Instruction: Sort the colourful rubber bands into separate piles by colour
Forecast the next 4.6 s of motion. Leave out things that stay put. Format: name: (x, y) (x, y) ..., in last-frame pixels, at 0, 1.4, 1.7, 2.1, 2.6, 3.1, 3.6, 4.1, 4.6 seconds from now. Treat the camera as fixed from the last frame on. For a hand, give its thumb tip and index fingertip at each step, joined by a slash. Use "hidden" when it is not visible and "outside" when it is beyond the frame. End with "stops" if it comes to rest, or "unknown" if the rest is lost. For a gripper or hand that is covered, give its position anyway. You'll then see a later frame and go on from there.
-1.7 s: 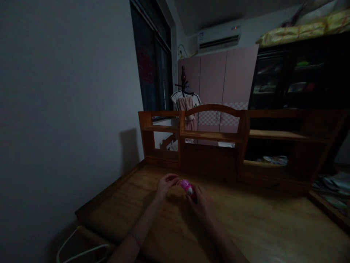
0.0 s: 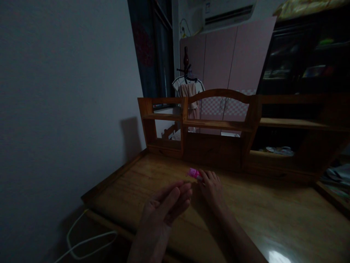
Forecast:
pink bottle cap with loop: (192, 172) (188, 175) (187, 175) (187, 175) (187, 174) (185, 175) (189, 173) stops
right hand: (201, 180)/(199, 170) (198, 182)/(195, 174) (197, 183)/(194, 174) (198, 183)/(194, 174) (196, 183)/(194, 173) (195, 183)/(192, 174) (198, 181)/(196, 170) stops

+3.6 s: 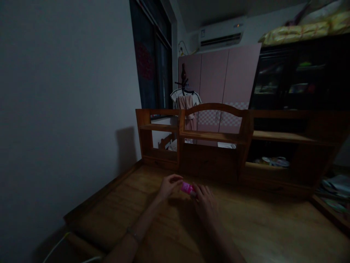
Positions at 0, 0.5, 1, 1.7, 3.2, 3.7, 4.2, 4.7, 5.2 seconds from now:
clear plastic bottle of rubber bands: (192, 191) (192, 191) (192, 192) (192, 192) (193, 193) (190, 194) (184, 193) (158, 177) (162, 168)
pink bottle cap with loop: (185, 187) (186, 188) (185, 189) (184, 189) (175, 196) stops
left hand: (182, 179)/(182, 178) (187, 196)/(187, 186) (185, 191)/(187, 186) (186, 192)/(187, 187) (159, 177)/(160, 172) unknown
right hand: (195, 196)/(192, 184) (196, 196)/(192, 185) (196, 197)/(192, 186) (196, 198)/(192, 187) (197, 198)/(193, 187) (194, 200)/(189, 188) (186, 197)/(183, 188) (159, 178)/(155, 174) (159, 174)/(151, 171)

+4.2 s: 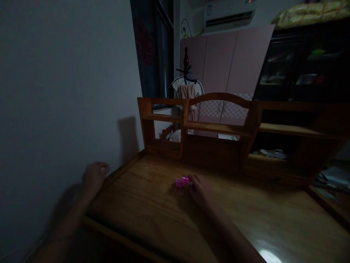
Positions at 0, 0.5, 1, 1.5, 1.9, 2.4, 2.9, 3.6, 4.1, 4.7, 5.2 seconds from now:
clear plastic bottle of rubber bands: (189, 182) (162, 166) (166, 158) (166, 157) (167, 156) (166, 155) (159, 156) (165, 155) (165, 153) stops
right hand: (190, 186)/(187, 177) (164, 168)/(159, 164) (164, 164)/(156, 161) (164, 163)/(156, 159) (165, 162)/(157, 159) (161, 164)/(157, 162) (158, 158)/(165, 144) (161, 160)/(165, 153) (160, 158)/(167, 150) stops

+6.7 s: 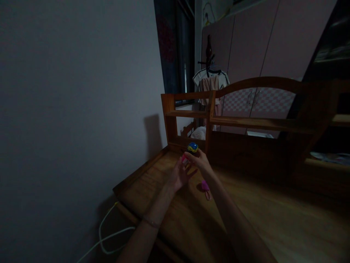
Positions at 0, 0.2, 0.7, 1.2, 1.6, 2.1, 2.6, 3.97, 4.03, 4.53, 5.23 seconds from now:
bunch of red and orange rubber bands: (184, 159) (184, 159) (185, 161) (183, 165) (183, 166) (187, 171) (191, 173) stops
right hand: (187, 153)/(190, 151) (186, 153)/(189, 151) (188, 152)/(192, 150) (186, 155)/(190, 150) (188, 154)/(191, 148) (190, 155)/(193, 142) (190, 152)/(196, 144) (187, 153)/(194, 145) stops

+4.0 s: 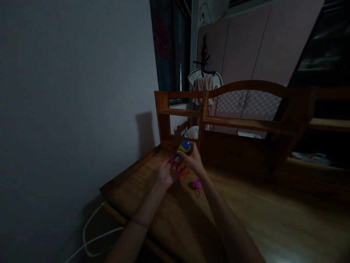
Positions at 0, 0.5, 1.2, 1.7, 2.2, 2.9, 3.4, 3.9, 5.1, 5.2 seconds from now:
bunch of dark red rubber bands: hidden (174, 169) (173, 169) (173, 170) (174, 173) (178, 179) stops
bunch of black rubber bands: hidden hidden hidden hidden hidden hidden hidden (177, 158) (174, 167) (174, 169)

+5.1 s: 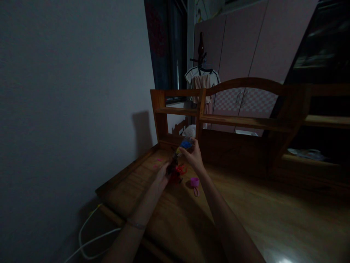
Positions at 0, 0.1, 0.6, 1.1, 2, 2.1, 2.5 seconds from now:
bunch of black rubber bands: (172, 167) (172, 168) (177, 175) stops
right hand: (181, 148)/(188, 139) (181, 148)/(188, 139) (177, 150)/(184, 139) (174, 153)/(180, 143) (181, 152)/(185, 139) (181, 152)/(185, 138) (180, 153)/(185, 142)

